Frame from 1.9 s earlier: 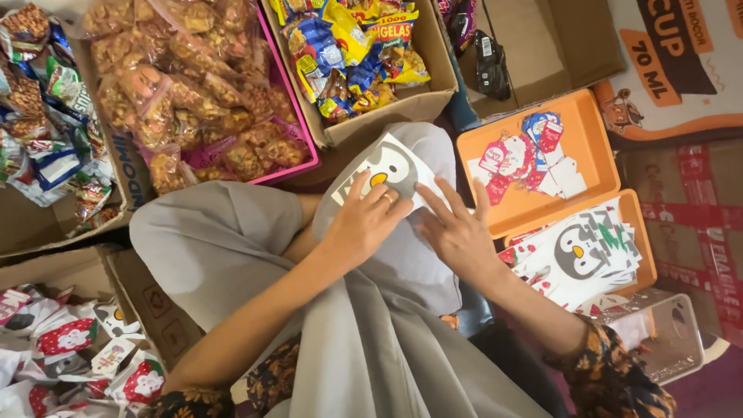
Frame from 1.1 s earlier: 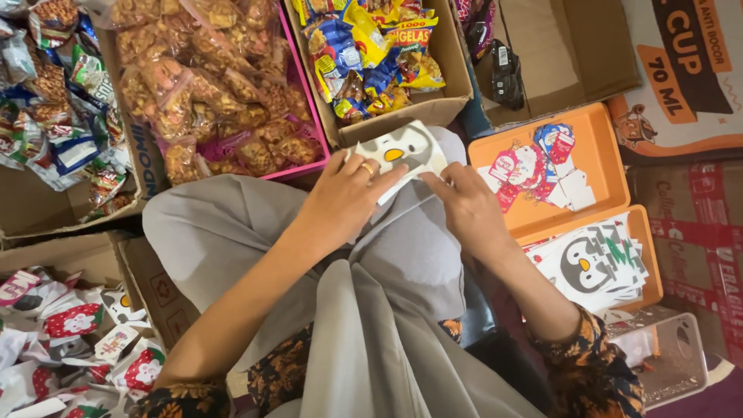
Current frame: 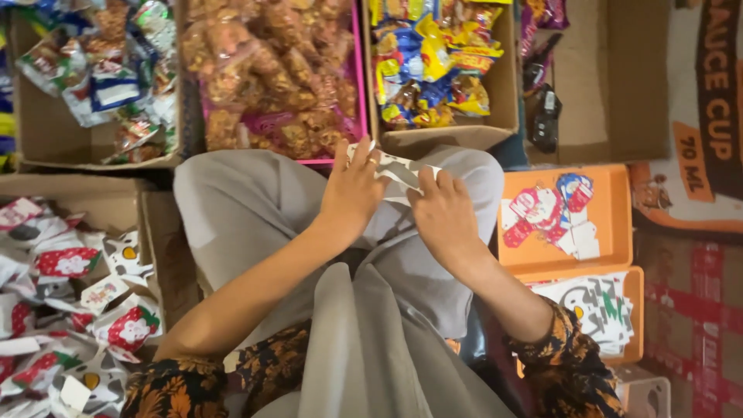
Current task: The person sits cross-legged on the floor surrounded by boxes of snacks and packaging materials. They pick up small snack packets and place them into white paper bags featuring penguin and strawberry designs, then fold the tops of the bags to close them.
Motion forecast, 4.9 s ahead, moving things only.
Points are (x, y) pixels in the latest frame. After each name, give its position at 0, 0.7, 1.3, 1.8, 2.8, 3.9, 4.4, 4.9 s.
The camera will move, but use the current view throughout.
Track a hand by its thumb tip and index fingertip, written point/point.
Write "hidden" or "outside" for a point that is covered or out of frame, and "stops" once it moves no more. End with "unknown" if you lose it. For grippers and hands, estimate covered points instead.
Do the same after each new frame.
white penguin gift bag: (395, 174) (258, 152) (266, 157) (288, 161) (214, 184) (172, 197) (149, 185) (26, 198)
clear bag of orange crackers: hidden hidden (303, 124) (326, 174) hidden hidden hidden (28, 198)
left hand: (387, 181)/(383, 178) (227, 165)/(234, 145) (232, 157)/(239, 136) (271, 168)/(270, 140) (237, 229)/(237, 201) (203, 246)/(179, 204) (148, 207)/(136, 177) (34, 222)/outside
right hand: (413, 197)/(413, 195) (301, 134)/(284, 121) (304, 142)/(297, 122) (336, 189)/(317, 138) (267, 182)/(271, 177) (200, 181)/(168, 156) (171, 203)/(133, 162) (118, 117)/(111, 102)

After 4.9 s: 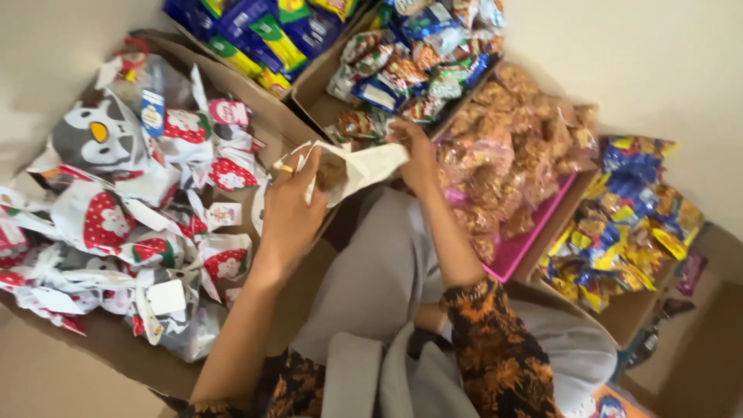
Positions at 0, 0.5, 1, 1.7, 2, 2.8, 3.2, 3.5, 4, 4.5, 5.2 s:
white penguin gift bag: (329, 174) (351, 162) (421, 223) (416, 252) (425, 244) (373, 228) (365, 153) (335, 91) (340, 83) (385, 232) (417, 286)
clear bag of orange crackers: (330, 175) (340, 163) hidden hidden hidden hidden hidden hidden hidden hidden hidden
green and white snack packet: (360, 124) (353, 129) (476, 253) (420, 256) (421, 251) hidden hidden hidden hidden hidden hidden
green and yellow wafer packet: (279, 42) (279, 42) (279, 42) (279, 42) (279, 42) (279, 42) (279, 42) (271, 41) (269, 26) (392, 204) (441, 310)
left hand: (314, 191)/(318, 147) (323, 175)/(327, 129) (409, 237)/(426, 192) (415, 291)/(416, 233) (404, 273)/(426, 238) (400, 269)/(433, 252) (309, 132)/(318, 132) (286, 53)/(271, 34) (276, 32)/(276, 29) (391, 220)/(390, 191) (403, 287)/(424, 259)
right hand: (385, 137)/(389, 124) (361, 139)/(365, 130) (461, 269)/(524, 245) (422, 264)/(439, 263) (420, 264)/(418, 258) (393, 228)/(396, 207) (386, 161)/(393, 161) (348, 85)/(355, 93) (349, 78)/(357, 88) (396, 216)/(397, 199) (454, 333)/(465, 317)

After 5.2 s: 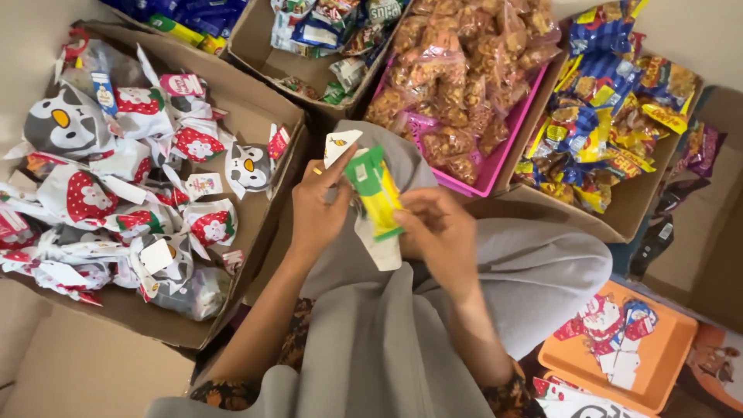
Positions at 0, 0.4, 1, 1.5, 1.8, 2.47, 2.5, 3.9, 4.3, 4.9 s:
white penguin gift bag: (354, 180) (340, 164) (349, 158) (346, 156) (346, 160) (346, 153) (347, 153) (400, 150) (394, 167) (446, 221)
green and yellow wafer packet: (376, 193) (350, 190) (351, 175) (357, 173) (384, 181) (357, 157) (357, 156) hidden (388, 172) hidden
left hand: (344, 186)/(351, 147) (324, 173)/(339, 134) (350, 185)/(334, 125) (347, 163)/(349, 134) (327, 159)/(343, 143) (341, 185)/(362, 190) (342, 187)/(363, 193) (381, 145)/(386, 102) (382, 151)/(397, 127) (450, 235)/(464, 199)
right hand: (394, 213)/(403, 197) (376, 197)/(371, 192) (395, 194)/(405, 184) (350, 194)/(361, 172) (376, 194)/(394, 161) (357, 171)/(347, 149) (355, 169)/(345, 149) (421, 151)/(430, 132) (403, 179)/(401, 170) (464, 205)/(480, 196)

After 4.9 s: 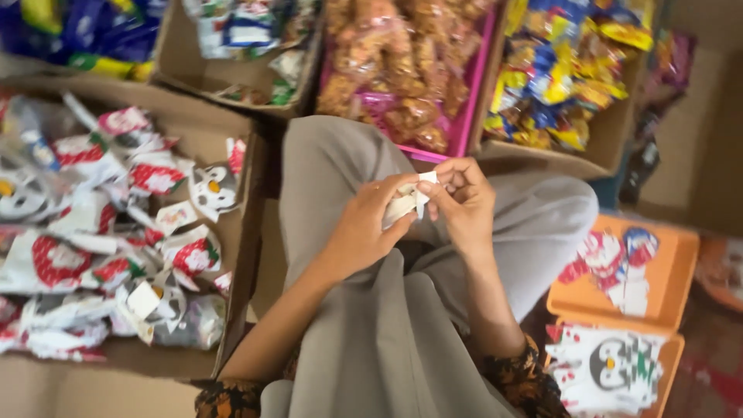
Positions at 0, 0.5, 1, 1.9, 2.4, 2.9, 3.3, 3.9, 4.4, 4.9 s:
white penguin gift bag: (406, 203) (555, 291) (571, 301) (571, 293) (530, 266) (515, 273) (519, 273) (531, 265) (551, 277) (551, 286)
pink gift tag: hidden hidden (602, 248) (591, 253) (583, 268) (559, 273) (568, 278) (586, 262) hidden hidden
left hand: (413, 217)/(418, 178) (548, 283)/(541, 275) (577, 280)/(550, 280) (576, 269)/(548, 274) (532, 245)/(503, 255) (523, 256)/(497, 264) (530, 263)/(506, 269) (544, 255)/(544, 245) (564, 279)/(534, 280) (586, 277)/(524, 282)
right hand: (422, 182)/(437, 169) (599, 270)/(600, 271) (612, 247)/(618, 251) (591, 239)/(602, 239) (572, 250)/(580, 236) (552, 249)/(562, 247) (559, 253)/(565, 249) (572, 286)/(575, 281) (574, 273)/(584, 279) (569, 260)/(566, 251)

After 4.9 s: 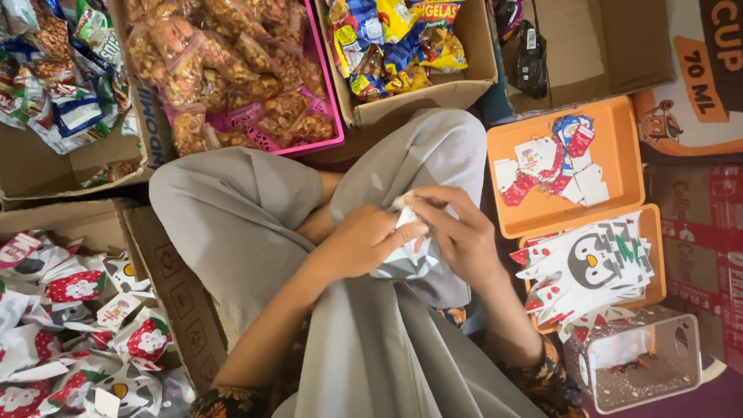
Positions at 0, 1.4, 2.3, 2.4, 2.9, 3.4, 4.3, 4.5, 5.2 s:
white penguin gift bag: (406, 246) (385, 218) (417, 224) (414, 217) (387, 205) (399, 205) (410, 216) (412, 217) (413, 224)
pink gift tag: hidden hidden (406, 195) (378, 192) (406, 185) hidden hidden hidden hidden
left hand: (426, 226)/(382, 252) (400, 225)/(395, 217) (407, 248)/(412, 259) (401, 245)/(417, 250) (376, 187)/(384, 170) (416, 206)/(426, 187) (409, 221)/(407, 222) (400, 221)/(404, 199) (409, 234)/(413, 243)
right hand: (422, 209)/(410, 203) (408, 213)/(404, 216) (446, 202)/(444, 202) (448, 201)/(448, 201) (449, 193)/(450, 195) (404, 239)/(397, 235) (410, 219)/(417, 212) (407, 199)/(427, 194) (430, 223)/(425, 237)

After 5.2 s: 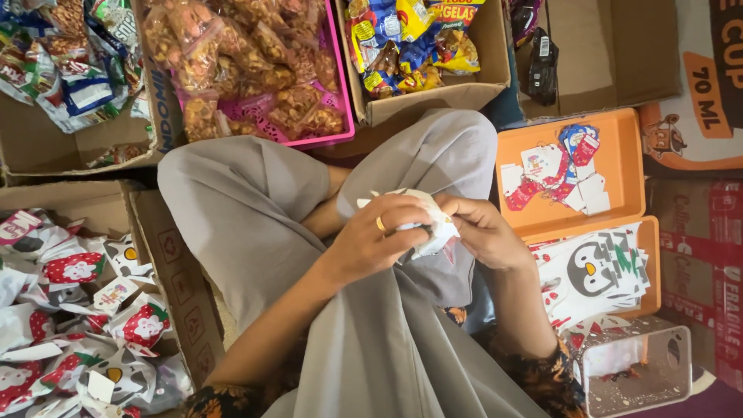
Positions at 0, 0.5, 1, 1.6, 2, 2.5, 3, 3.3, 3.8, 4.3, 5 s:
white penguin gift bag: (420, 223) (356, 185) (341, 156) (219, 213) (121, 279) stops
pink gift tag: hidden hidden (362, 174) (184, 272) (85, 326) hidden hidden hidden hidden hidden hidden
white penguin gift bag: (591, 268) (591, 268) (591, 268) (591, 268) (591, 268) (591, 268) (591, 268) (591, 268) (640, 265) (673, 261) (530, 172)
left hand: (424, 228)/(428, 237) (334, 204)/(330, 207) (270, 211)/(276, 214) (91, 302)/(101, 296) (15, 341)/(18, 345) (129, 303)/(108, 291) (153, 209)/(108, 205) (231, 130)/(217, 128) (219, 130)/(202, 136) (240, 135)/(225, 133) (475, 174)/(489, 167)
right hand: (443, 219)/(438, 233) (357, 193)/(349, 179) (369, 135)/(384, 130) (464, 92)/(474, 87) (462, 101)/(482, 96) (458, 105)/(479, 97) (479, 85)/(476, 83) (556, 149)/(563, 136) (603, 266)/(632, 259) (667, 265)/(659, 277) (454, 225)/(459, 198)

